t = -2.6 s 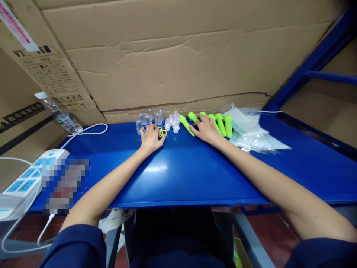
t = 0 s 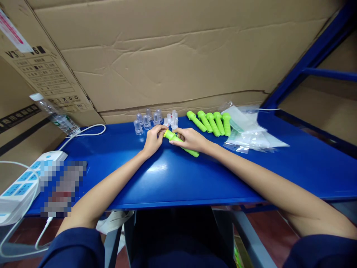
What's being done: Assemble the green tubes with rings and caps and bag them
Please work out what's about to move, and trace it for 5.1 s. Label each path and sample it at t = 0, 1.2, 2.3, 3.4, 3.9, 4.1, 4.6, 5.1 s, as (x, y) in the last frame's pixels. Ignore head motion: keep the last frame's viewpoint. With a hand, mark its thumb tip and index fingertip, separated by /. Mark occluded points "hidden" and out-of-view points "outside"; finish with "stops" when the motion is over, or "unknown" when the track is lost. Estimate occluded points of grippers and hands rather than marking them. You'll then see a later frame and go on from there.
yellow ring: (166, 132) (171, 129) (172, 130) (177, 123) stops
left hand: (164, 131)/(169, 130) (171, 136)/(177, 126) (170, 132)/(172, 127) (179, 137)/(176, 118) (180, 140)/(177, 120) stops
right hand: (171, 142)/(172, 136) (172, 137)/(171, 125) (170, 138)/(170, 126) (174, 130)/(176, 121) (174, 130)/(176, 123) (174, 130)/(178, 126) (174, 130)/(179, 121) (174, 131)/(182, 127)

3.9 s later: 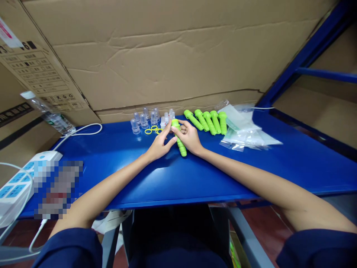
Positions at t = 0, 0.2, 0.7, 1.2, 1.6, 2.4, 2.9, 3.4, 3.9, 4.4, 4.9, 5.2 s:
left hand: (177, 138)/(174, 119) (177, 138)/(174, 119) (178, 140)/(174, 120) (178, 139)/(175, 121) (178, 139)/(174, 121) (178, 140)/(174, 122) (178, 142)/(175, 123) (178, 144)/(174, 128) (173, 135)/(170, 125) (176, 136)/(172, 127) (170, 129)/(167, 125) (171, 129)/(168, 124)
right hand: (171, 128)/(174, 122) (171, 129)/(175, 125) (171, 129)/(176, 120) (171, 129)/(179, 126) (171, 129)/(180, 126) (171, 129)/(174, 122) (170, 130)/(177, 127) (171, 130)/(177, 127) (170, 130)/(176, 121) (170, 130)/(175, 122) (169, 131)/(176, 124) (170, 131)/(178, 125)

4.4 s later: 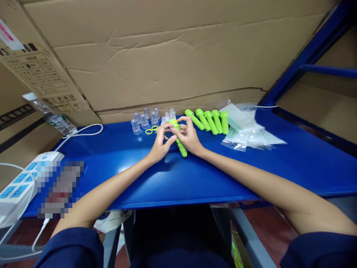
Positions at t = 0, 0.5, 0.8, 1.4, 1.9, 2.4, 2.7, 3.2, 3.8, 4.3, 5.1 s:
left hand: (176, 136)/(172, 127) (170, 129)/(168, 125) stops
right hand: (170, 130)/(176, 122) (169, 131)/(177, 124) (170, 131)/(178, 125) (170, 133)/(176, 126) stops

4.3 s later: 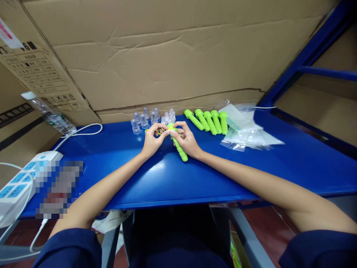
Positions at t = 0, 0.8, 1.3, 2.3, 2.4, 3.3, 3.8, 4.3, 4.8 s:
right hand: (170, 133)/(173, 128) (170, 132)/(175, 127) (171, 130)/(176, 126) (167, 140)/(174, 130) (167, 139)/(174, 129) (170, 141)/(175, 130) (169, 140)/(174, 129) (168, 139)/(176, 129) (166, 139)/(173, 129)

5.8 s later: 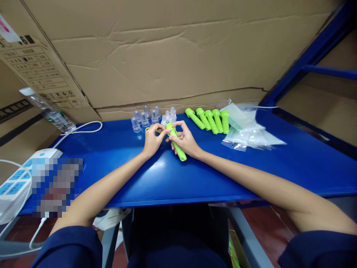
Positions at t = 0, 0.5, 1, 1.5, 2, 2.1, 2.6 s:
green plastic tube: (176, 142) (177, 140) (177, 137) (174, 137) (175, 139) (175, 139) (192, 116)
yellow ring: (170, 127) (173, 124) (172, 122) (169, 123) (170, 125) (170, 124) (190, 106)
left hand: (170, 129)/(166, 132) (170, 129)/(170, 127) (168, 129)/(168, 125) (168, 128)/(165, 125) (169, 127)/(165, 128) (168, 127)/(165, 127) (162, 133)/(164, 130)
right hand: (168, 138)/(174, 128) (168, 136)/(176, 126) (168, 136)/(178, 126) (166, 139)/(173, 124) (166, 140)/(174, 126) (166, 139)/(175, 126) (188, 120)/(192, 109)

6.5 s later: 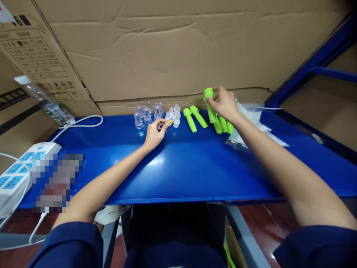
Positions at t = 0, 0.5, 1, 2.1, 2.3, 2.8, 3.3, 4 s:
green plastic tube: (200, 123) (189, 131) (187, 133) (184, 139) (186, 138) (188, 139) stops
yellow ring: (168, 123) (175, 113) (174, 117) (175, 121) (176, 121) (177, 121) (176, 121) (179, 119)
left hand: (169, 123)/(169, 124) (174, 111)/(171, 114) (174, 115)/(172, 118) (178, 123)/(175, 121) (179, 124)/(176, 121) (177, 125)/(178, 120) (176, 124)/(173, 123) (180, 128)/(178, 120)

